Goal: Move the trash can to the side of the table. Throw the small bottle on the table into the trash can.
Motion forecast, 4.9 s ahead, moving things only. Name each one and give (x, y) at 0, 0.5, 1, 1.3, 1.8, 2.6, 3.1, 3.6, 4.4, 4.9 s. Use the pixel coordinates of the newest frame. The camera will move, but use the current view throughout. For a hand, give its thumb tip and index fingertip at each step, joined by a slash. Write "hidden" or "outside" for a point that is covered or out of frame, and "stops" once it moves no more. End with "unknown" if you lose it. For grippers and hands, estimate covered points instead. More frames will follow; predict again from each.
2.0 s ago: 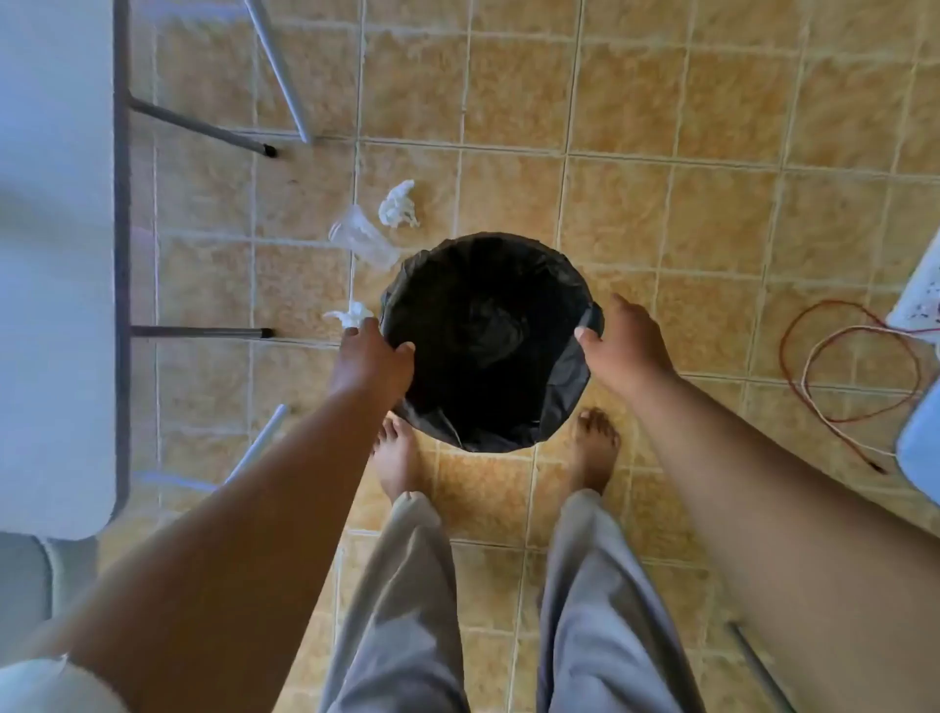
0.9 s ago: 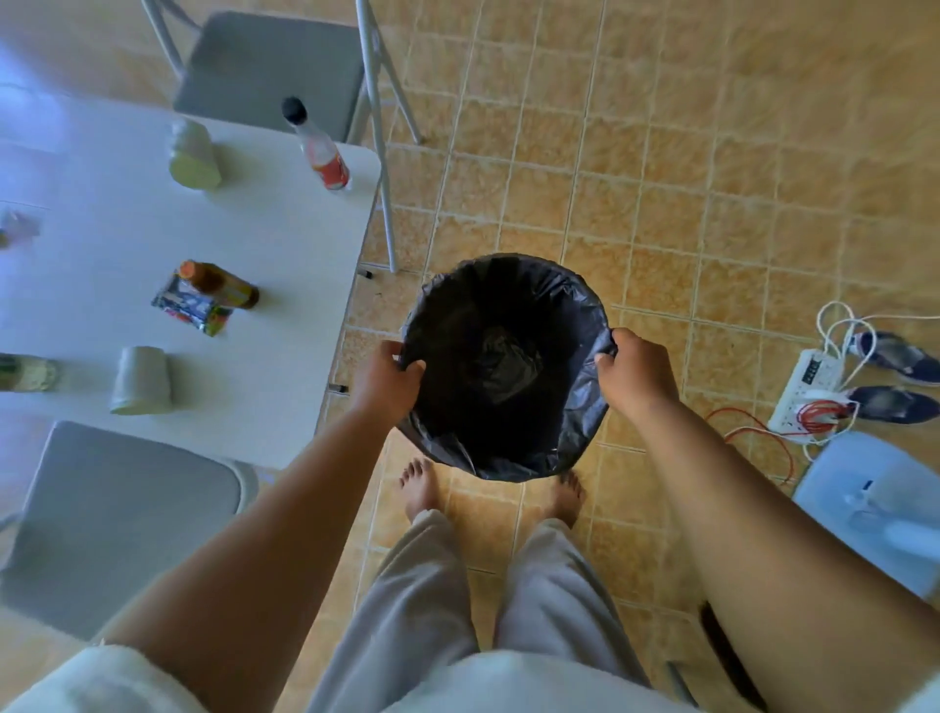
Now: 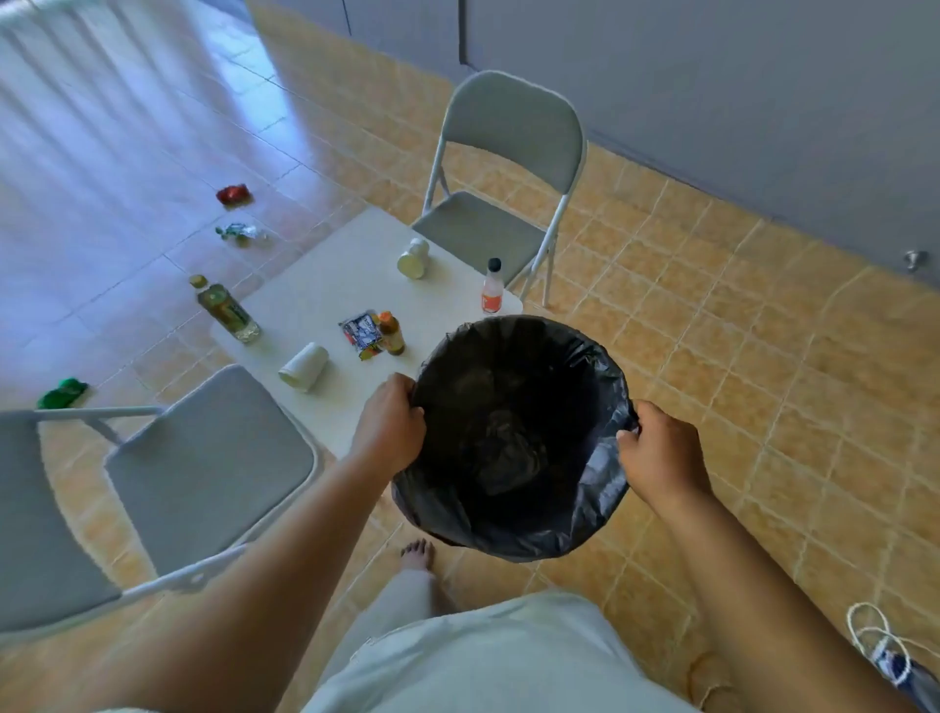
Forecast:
trash can with black liner: (513, 437) (429, 407) (369, 359) (371, 357) (366, 374) (354, 376) stops
small brown bottle: (391, 334) (391, 334) hidden hidden hidden hidden (386, 322) (359, 269) (383, 391) (361, 372)
left hand: (413, 405)/(417, 394) (329, 413)/(328, 402) (279, 389)/(277, 381) (294, 416)/(287, 410) (333, 450)/(320, 451) (340, 413)/(282, 426) (344, 403)/(290, 429) stops
right hand: (630, 429)/(625, 428) (529, 362)/(518, 359) (446, 294)/(436, 293) (422, 284)/(410, 287) (391, 296)/(369, 306) (363, 300)/(361, 300) (399, 321)/(374, 317) (360, 250)/(348, 244) (355, 376)/(347, 385) (332, 372)/(329, 371)

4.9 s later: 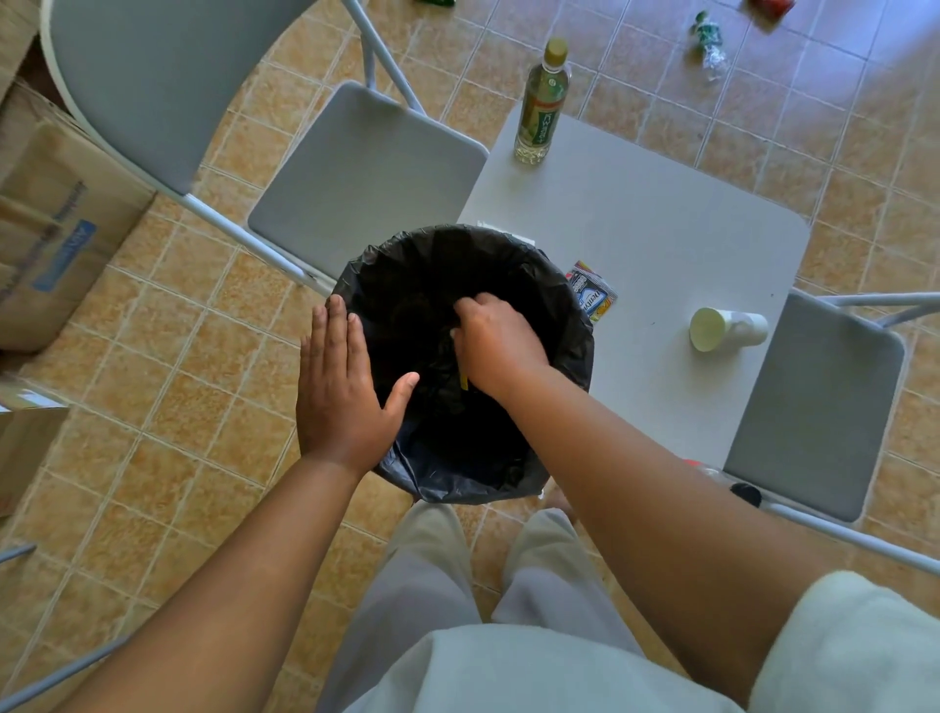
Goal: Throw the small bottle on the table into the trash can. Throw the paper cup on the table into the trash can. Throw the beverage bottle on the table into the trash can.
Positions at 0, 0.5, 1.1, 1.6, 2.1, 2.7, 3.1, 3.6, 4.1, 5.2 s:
trash can with black liner: (461, 362) (464, 363) (469, 360) (464, 360) (455, 360) (471, 309) (475, 269) stops
small brown bottle: (464, 370) (471, 340) (471, 340) (471, 340) (471, 340) (471, 340) (471, 340) (471, 340) (471, 340) hidden
white paper cup: (507, 232) (507, 232) (496, 237) (564, 168) (453, 289) stops
green tea bottle with yellow cap: (540, 106) (540, 106) (540, 106) (540, 106) (540, 106) (540, 106) (540, 106) (540, 106) (558, 89) (478, 287)
left hand: (409, 370)/(345, 314) (407, 369)/(345, 314) (404, 365)/(344, 312) (402, 364)/(343, 313) (396, 364)/(346, 314) (416, 314)/(364, 262) (424, 274)/(369, 226) stops
right hand: (457, 325)/(462, 316) (551, 199)/(553, 183) (526, 250)/(527, 241) (575, 225)/(603, 178) (473, 405)/(496, 353) (523, 324)/(558, 269) (529, 252)/(569, 202) (565, 82)/(549, 23) (581, 68)/(590, 42) (506, 238)/(514, 206)

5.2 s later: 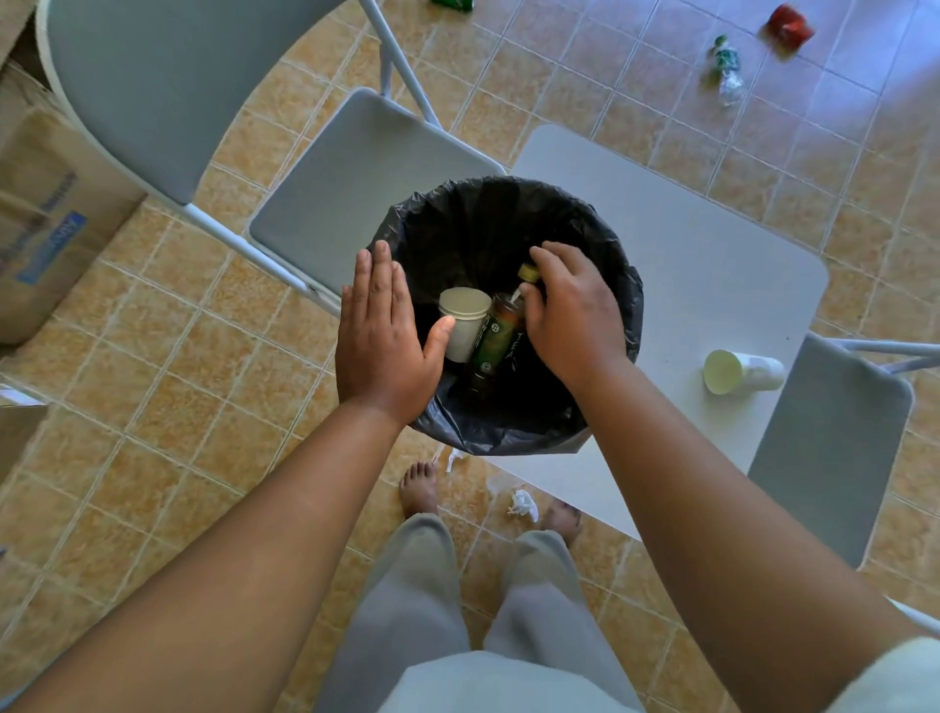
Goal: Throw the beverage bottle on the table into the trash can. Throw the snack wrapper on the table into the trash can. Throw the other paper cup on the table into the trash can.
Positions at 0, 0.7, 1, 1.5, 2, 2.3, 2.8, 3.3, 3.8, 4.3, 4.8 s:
trash can with black liner: (504, 315) (498, 314) (497, 314) (499, 315) (506, 315) (509, 315) (515, 321) (649, 367) (697, 378) (688, 374) (690, 376)
green tea bottle with yellow cap: (499, 332) (640, 370) stops
blue snack wrapper: hidden hidden (616, 332) (625, 353) (646, 260) (481, 358) (620, 384) stops
white paper cup: (740, 373) (740, 373) (740, 373) (740, 373) (740, 373) (740, 373) (740, 373) (740, 373) (749, 375) (758, 376) (766, 378)
left hand: (442, 313)/(390, 261) (446, 313)/(389, 259) (448, 314)/(389, 257) (445, 314)/(390, 257) (447, 315)/(390, 259) (445, 316)/(390, 260) (471, 324)/(413, 264) (612, 365)/(559, 297) (649, 366)/(596, 295) stops
right hand: (532, 283)/(542, 248) (629, 330)/(631, 320) (597, 370)/(604, 337) (645, 368)/(643, 345) (686, 281)/(731, 250) (519, 343)/(520, 298) (586, 329)/(635, 283) (721, 384)/(776, 350) (833, 385)/(851, 355) (759, 390)/(755, 344) (762, 405)/(766, 365)

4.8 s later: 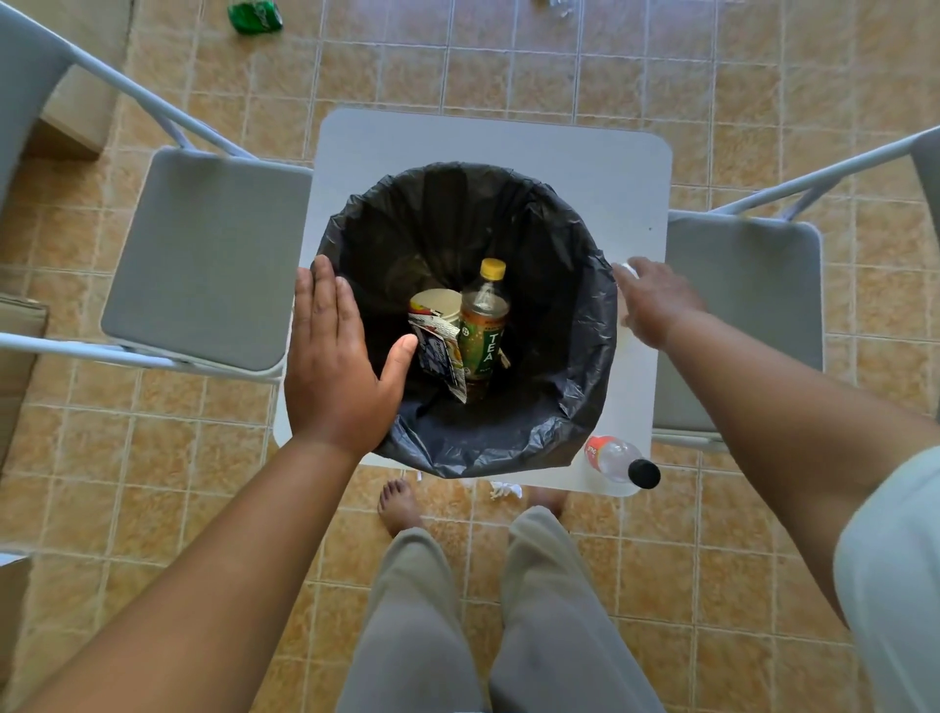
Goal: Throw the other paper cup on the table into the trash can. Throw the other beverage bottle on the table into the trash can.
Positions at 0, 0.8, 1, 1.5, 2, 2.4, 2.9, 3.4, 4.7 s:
trash can with black liner: (467, 319) (466, 316) (464, 316) (463, 315) (461, 310) (461, 311) (463, 312) (461, 312) (463, 346)
white paper cup: (626, 279) (639, 264) (699, 218) (473, 381) stops
clear bottle with red label and black cap: (618, 460) (618, 460) (618, 460) (618, 460) (618, 460) (616, 454) (765, 258) (483, 295) (540, 588)
left hand: (405, 328)/(333, 274) (403, 326)/(332, 274) (405, 329)/(332, 275) (402, 329)/(332, 276) (401, 329)/(332, 275) (403, 328)/(331, 275) (403, 329)/(333, 275) (399, 328)/(332, 275) (343, 341)/(344, 256)
right hand: (629, 309)/(619, 267) (626, 292)/(665, 253) (653, 257)/(745, 207) (504, 363)/(563, 293) (606, 367)/(635, 313) (632, 494)/(636, 466) (855, 248)/outside (470, 296)/(443, 241) (608, 411)/(637, 334)

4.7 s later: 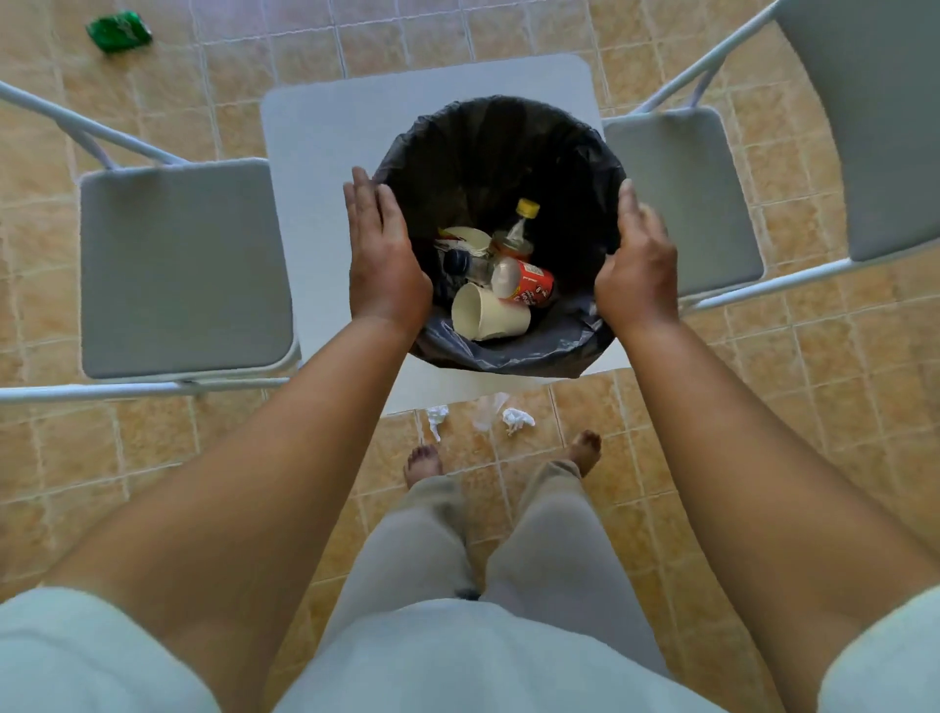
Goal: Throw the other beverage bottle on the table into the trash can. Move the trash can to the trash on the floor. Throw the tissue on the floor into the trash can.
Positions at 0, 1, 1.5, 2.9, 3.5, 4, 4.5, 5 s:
trash can with black liner: (499, 235) (582, 598) (565, 532) (592, 482) stops
crumpled white tissue ball: (517, 419) (517, 419) (517, 419) (517, 419) (517, 419) (517, 419) (515, 421) (573, 393)
left hand: (390, 264)/(374, 183) (514, 562)/(555, 520) (520, 492)/(550, 473) (584, 461)/(597, 427) (584, 460)/(598, 427) (562, 410)/(566, 411) (504, 421)/(517, 430) (574, 396)/(574, 384)
right hand: (630, 253)/(638, 181) (651, 692)/(682, 652) (599, 592)/(618, 568) (617, 506)/(653, 504) stops

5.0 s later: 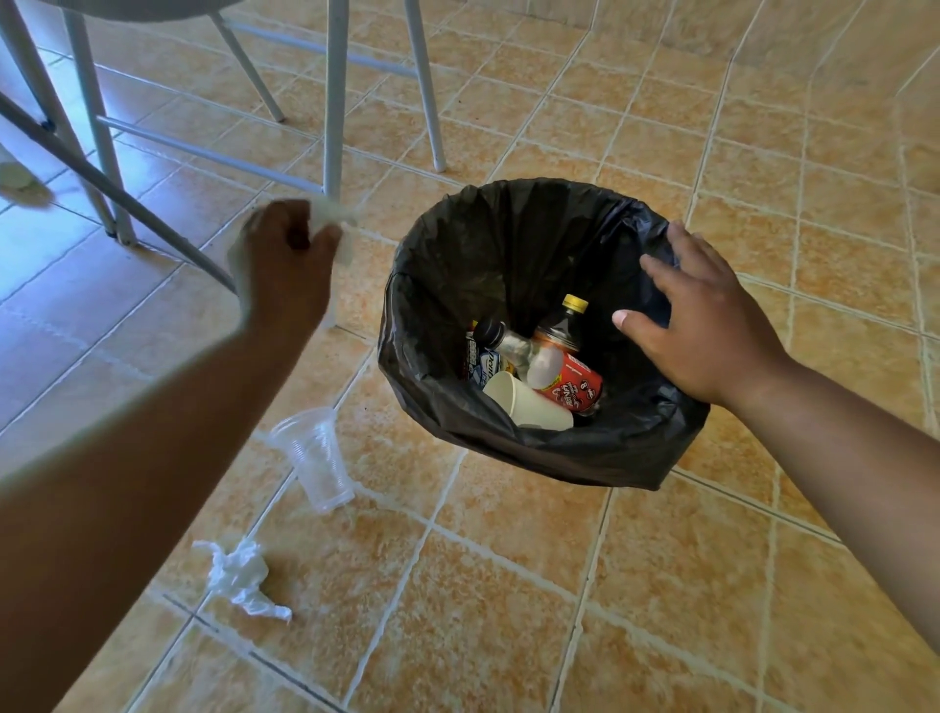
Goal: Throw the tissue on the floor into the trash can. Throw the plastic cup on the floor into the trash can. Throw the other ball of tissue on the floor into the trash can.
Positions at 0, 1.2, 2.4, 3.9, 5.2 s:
crumpled white tissue ball: (329, 221) (488, 313) (488, 313) hidden hidden
clear plastic cup: (316, 460) (316, 460) (476, 207) (400, 369) (400, 369)
left hand: (336, 223)/(320, 215) (396, 243)/(391, 224) (443, 202)/(445, 191) (375, 308)/(350, 250) (242, 579)/(248, 526)
right hand: (618, 309)/(647, 248) (618, 311)/(646, 250) (618, 311)/(646, 248) (538, 335)/(568, 262) (496, 349)/(516, 280)

